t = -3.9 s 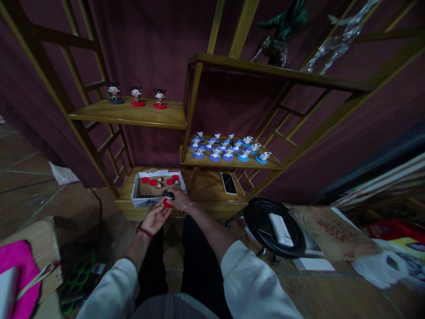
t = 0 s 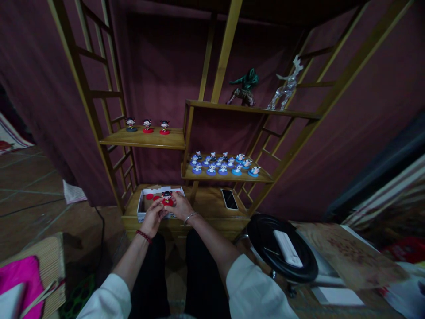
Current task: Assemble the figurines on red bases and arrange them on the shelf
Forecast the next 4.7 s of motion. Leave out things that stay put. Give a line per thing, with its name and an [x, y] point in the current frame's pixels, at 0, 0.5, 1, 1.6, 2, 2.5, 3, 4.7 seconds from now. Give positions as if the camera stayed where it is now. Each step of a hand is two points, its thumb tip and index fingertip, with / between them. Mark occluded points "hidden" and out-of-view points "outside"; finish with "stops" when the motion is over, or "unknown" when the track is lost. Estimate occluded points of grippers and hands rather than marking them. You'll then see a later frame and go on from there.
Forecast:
black-haired figurine in red on a red base: [167, 199] [167, 192] [164, 181] [159, 159] [159, 141] [162, 132] stops
left hand: [165, 205]/[164, 199] [163, 198]/[162, 192] [160, 187]/[158, 183] [155, 165]/[153, 161] [151, 149]/[152, 145] [151, 142]/[157, 136] [158, 142]/[165, 136] [138, 130]/[131, 127]
right hand: [165, 208]/[169, 202] [163, 202]/[169, 195] [160, 191]/[166, 185] [156, 168]/[163, 164] [153, 150]/[162, 146] [158, 139]/[163, 135] [163, 140]/[166, 133] [162, 137]/[168, 134]

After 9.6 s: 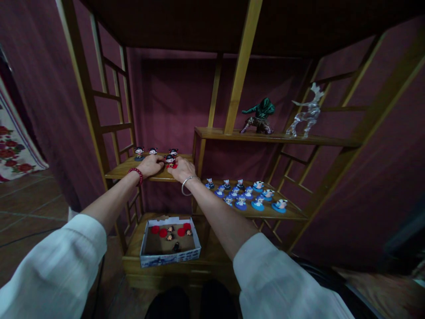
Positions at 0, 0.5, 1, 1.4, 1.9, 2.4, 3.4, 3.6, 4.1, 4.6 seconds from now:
black-haired figurine in red on a red base: [170, 162] [163, 160] stops
left hand: [163, 164]/[166, 163] [156, 162]/[162, 160] [157, 160]/[159, 158] [153, 161]/[158, 159] [157, 163]/[162, 162] [157, 163]/[162, 162] [157, 163]/[162, 162] [158, 164]/[162, 162] stops
right hand: [169, 168]/[173, 163] [162, 166]/[168, 162] [167, 164]/[167, 159] [168, 165]/[164, 164] [173, 168]/[170, 163] [172, 166]/[168, 159] [174, 165]/[172, 163] [177, 165]/[176, 162] stops

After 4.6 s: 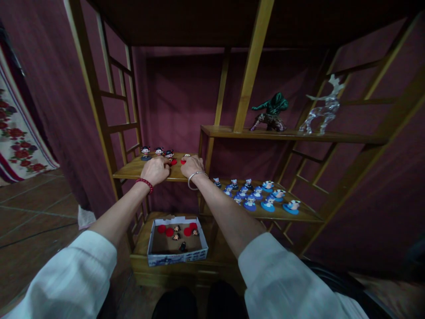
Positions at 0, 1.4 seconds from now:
right hand: [185, 166]/[181, 161] [175, 169]/[172, 164]

